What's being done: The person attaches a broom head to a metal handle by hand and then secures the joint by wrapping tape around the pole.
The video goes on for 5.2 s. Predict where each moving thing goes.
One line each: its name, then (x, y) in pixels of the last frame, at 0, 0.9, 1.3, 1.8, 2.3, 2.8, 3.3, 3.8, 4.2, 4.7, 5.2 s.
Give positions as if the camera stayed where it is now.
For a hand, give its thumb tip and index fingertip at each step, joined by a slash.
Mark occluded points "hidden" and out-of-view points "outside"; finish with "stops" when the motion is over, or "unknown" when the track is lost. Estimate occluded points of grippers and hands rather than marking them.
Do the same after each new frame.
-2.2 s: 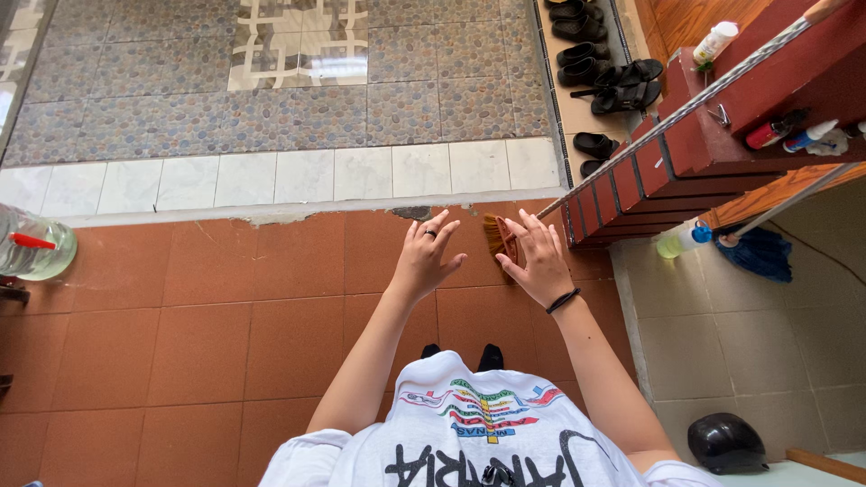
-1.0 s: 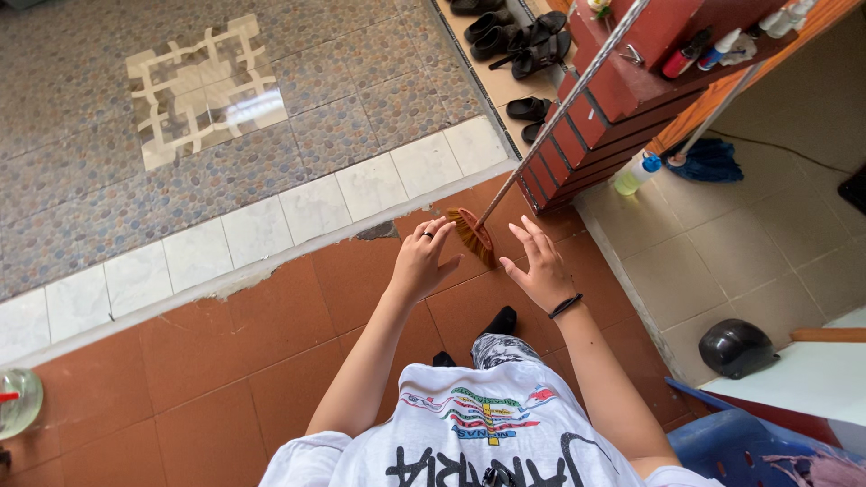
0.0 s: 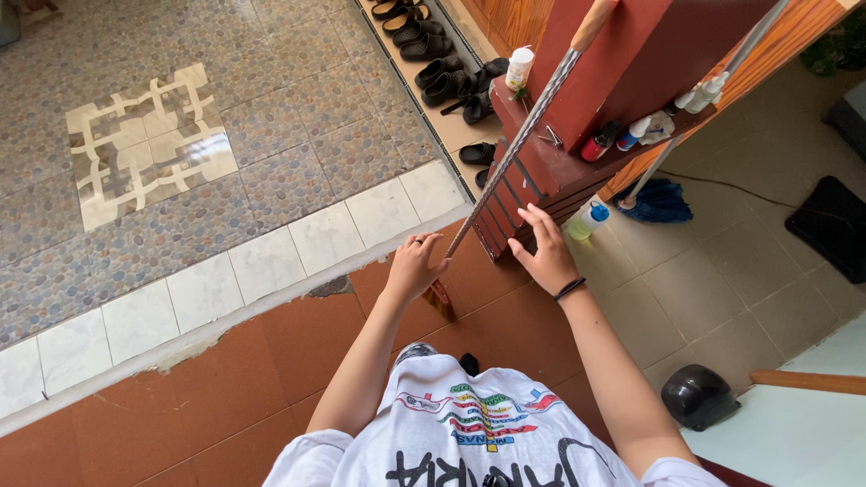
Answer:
broom with metal handle and orange bristles: (507, 160) (515, 169) (484, 177) (436, 208) (438, 257) (430, 292) (391, 348) (379, 363) (389, 334) (411, 324) (458, 327)
left hand: (447, 260)/(440, 236) (459, 202)/(452, 184) (453, 201)/(448, 183) (451, 212)/(449, 198) (454, 256)/(449, 252) (432, 297)/(420, 298) (390, 349)/(392, 340) (382, 365)/(382, 354) (403, 342)/(393, 328) (419, 329)/(412, 328) (414, 314)/(408, 304)
right hand: (511, 242)/(522, 210) (538, 136)/(548, 123) (497, 155)/(499, 145) (448, 191)/(444, 176) (438, 238)/(436, 226) (522, 248)/(521, 253) (477, 287)/(486, 297) (428, 355)/(420, 342) (421, 322)/(419, 315) (427, 341)/(430, 331) (479, 343)/(483, 336)

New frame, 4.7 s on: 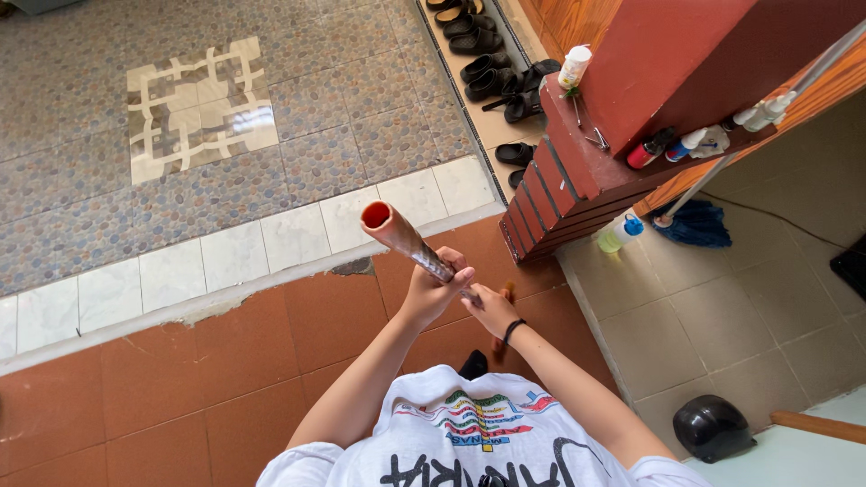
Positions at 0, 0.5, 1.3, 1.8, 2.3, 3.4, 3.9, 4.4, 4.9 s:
broom with metal handle and orange bristles: (453, 280) (499, 288) (474, 261) (457, 231) (452, 243) (427, 211) (464, 250) (469, 263) (450, 252)
left hand: (469, 273)/(462, 272) (471, 252)/(466, 242) (471, 243)/(460, 247) (468, 235)/(456, 229) (428, 180)/(420, 190) (422, 198)/(407, 194) (436, 186)/(430, 195) (462, 243)/(450, 248) (448, 256)/(429, 245)
right hand: (465, 301)/(468, 293) (514, 313)/(518, 307) (477, 279)/(481, 273) (466, 229)/(461, 229) (466, 275)/(472, 273) (432, 233)/(442, 228) (478, 282)/(487, 273) (476, 285)/(479, 285) (447, 269)/(458, 263)

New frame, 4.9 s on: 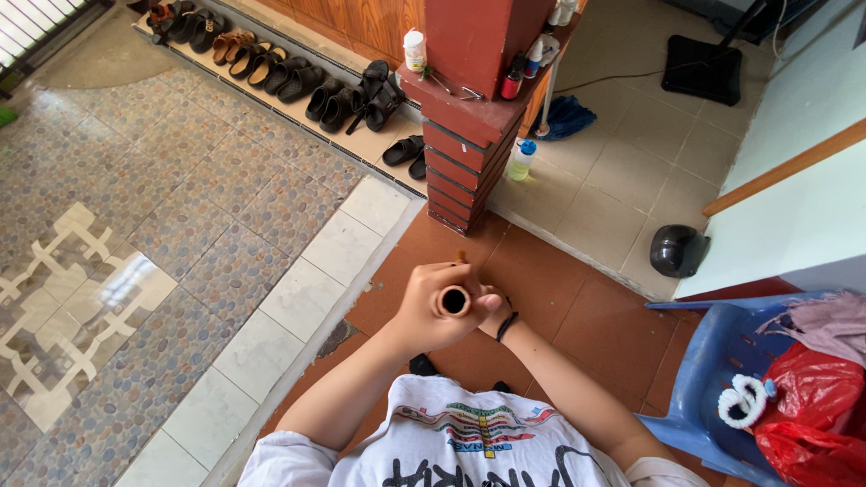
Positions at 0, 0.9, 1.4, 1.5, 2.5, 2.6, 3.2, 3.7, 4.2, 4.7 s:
broom with metal handle and orange bristles: (459, 288) (552, 303) (495, 290) (491, 284) (502, 285) (490, 281) (426, 282) (433, 292) (540, 321) (505, 292)
left hand: (494, 299)/(468, 303) (544, 304)/(544, 301) (536, 292)/(510, 296) (522, 286)/(502, 293) (497, 301)/(492, 297) (485, 301)/(479, 300) (434, 300)/(430, 295) (407, 279)/(396, 292) (507, 305)/(506, 304) (521, 286)/(511, 291)
right hand: (452, 299)/(455, 287) (552, 306)/(555, 309) (486, 296)/(489, 285) (488, 300)/(496, 288) (504, 284)/(506, 284) (492, 281)/(493, 280) (420, 290)/(420, 291) (447, 301)/(450, 292) (547, 330)/(548, 326) (495, 305)/(501, 301)

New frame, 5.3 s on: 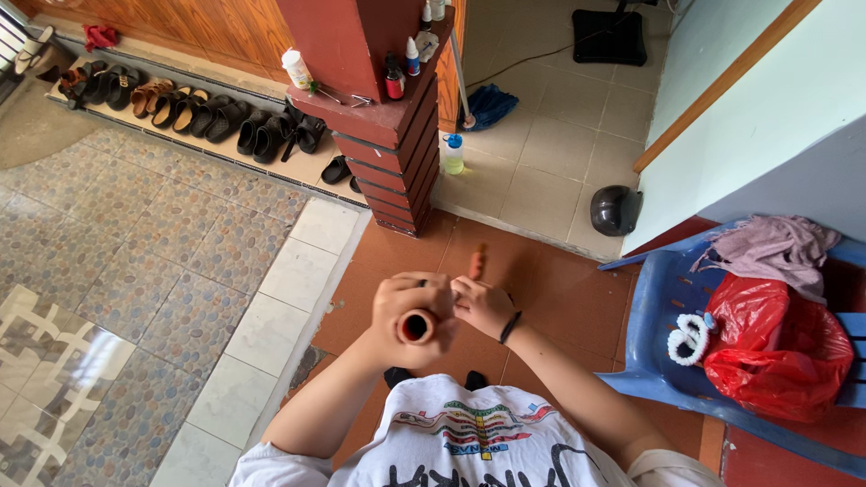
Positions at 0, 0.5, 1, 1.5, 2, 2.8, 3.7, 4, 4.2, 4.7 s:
broom with metal handle and orange bristles: (447, 298) (527, 301) (493, 297) (436, 307) (465, 309) (404, 326) (474, 355) (445, 346) (444, 357) (454, 378)
left hand: (452, 326)/(429, 326) (494, 288)/(495, 289) (497, 301)/(487, 303) (468, 349)/(452, 339) (414, 307)/(405, 316) (417, 359)/(404, 362) (456, 362)/(447, 365) (456, 382)/(443, 382) (481, 407)/(474, 402) (435, 388)/(406, 399)
right hand: (455, 307)/(456, 290) (537, 311)/(539, 308) (492, 310)/(496, 307) (420, 319)/(422, 307) (485, 313)/(489, 307) (403, 322)/(407, 323) (483, 358)/(492, 355) (440, 345)/(449, 338) (458, 313)/(438, 308) (462, 377)/(471, 370)

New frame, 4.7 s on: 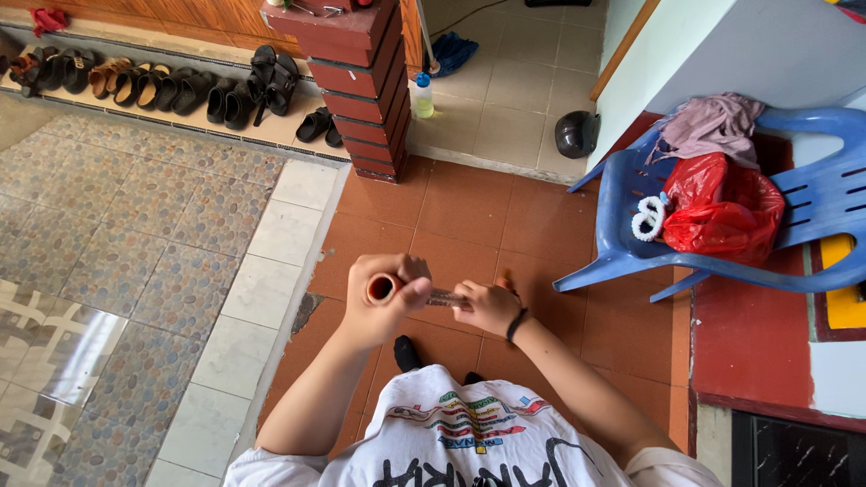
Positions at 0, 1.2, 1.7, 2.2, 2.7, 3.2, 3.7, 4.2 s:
broom with metal handle and orange bristles: (445, 298) (457, 304) (497, 323) (496, 335) (431, 320) (464, 334) (542, 346) (497, 335)
left hand: (427, 281)/(401, 298) (494, 314)/(477, 322) (484, 305)/(474, 315) (479, 320)/(474, 329) (452, 329)/(438, 337) (447, 322)/(426, 340) (533, 341)/(525, 344) (533, 353)/(510, 363)
right hand: (454, 309)/(462, 302) (446, 301)/(448, 293) (508, 336)/(516, 332) (504, 343)/(510, 345) (423, 306)/(424, 309) (476, 343)/(483, 341) (545, 351)/(549, 349) (484, 331)/(488, 324)

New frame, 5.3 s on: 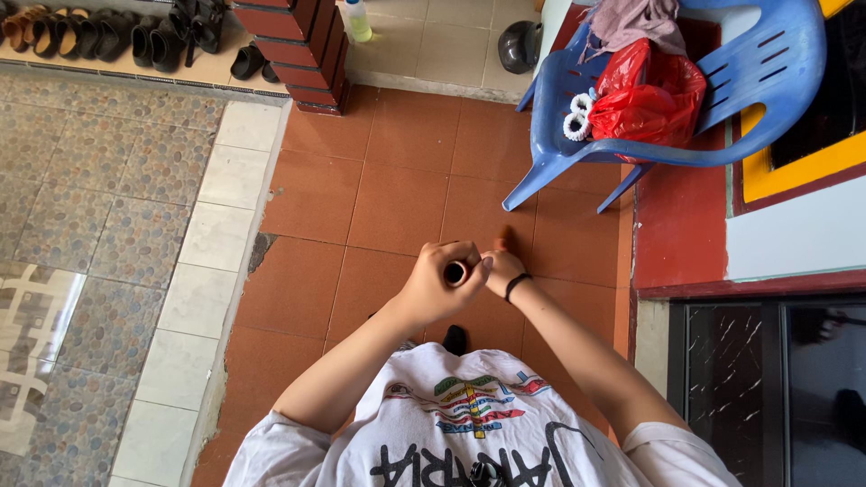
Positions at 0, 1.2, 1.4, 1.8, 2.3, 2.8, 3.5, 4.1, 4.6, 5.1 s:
broom with metal handle and orange bristles: (476, 264) (484, 276) (443, 281) (405, 292) (500, 293) (451, 289) (400, 324) (492, 311) (427, 319) (456, 317)
left hand: (487, 265)/(472, 276) (474, 272)/(467, 280) (465, 301)/(461, 300) (430, 339)/(407, 344) (467, 293)/(464, 295) (448, 308)/(435, 308) (380, 385)/(345, 391) (475, 317)/(468, 320) (461, 356)/(442, 353) (413, 319)/(396, 330)
right hand: (470, 269)/(473, 271) (490, 282)/(496, 279) (435, 276)/(438, 272) (406, 292)/(409, 282) (518, 298)/(523, 296) (445, 288)/(453, 287) (420, 309)/(419, 302) (499, 313)/(506, 318) (443, 292)/(430, 300) (475, 317)/(480, 311)

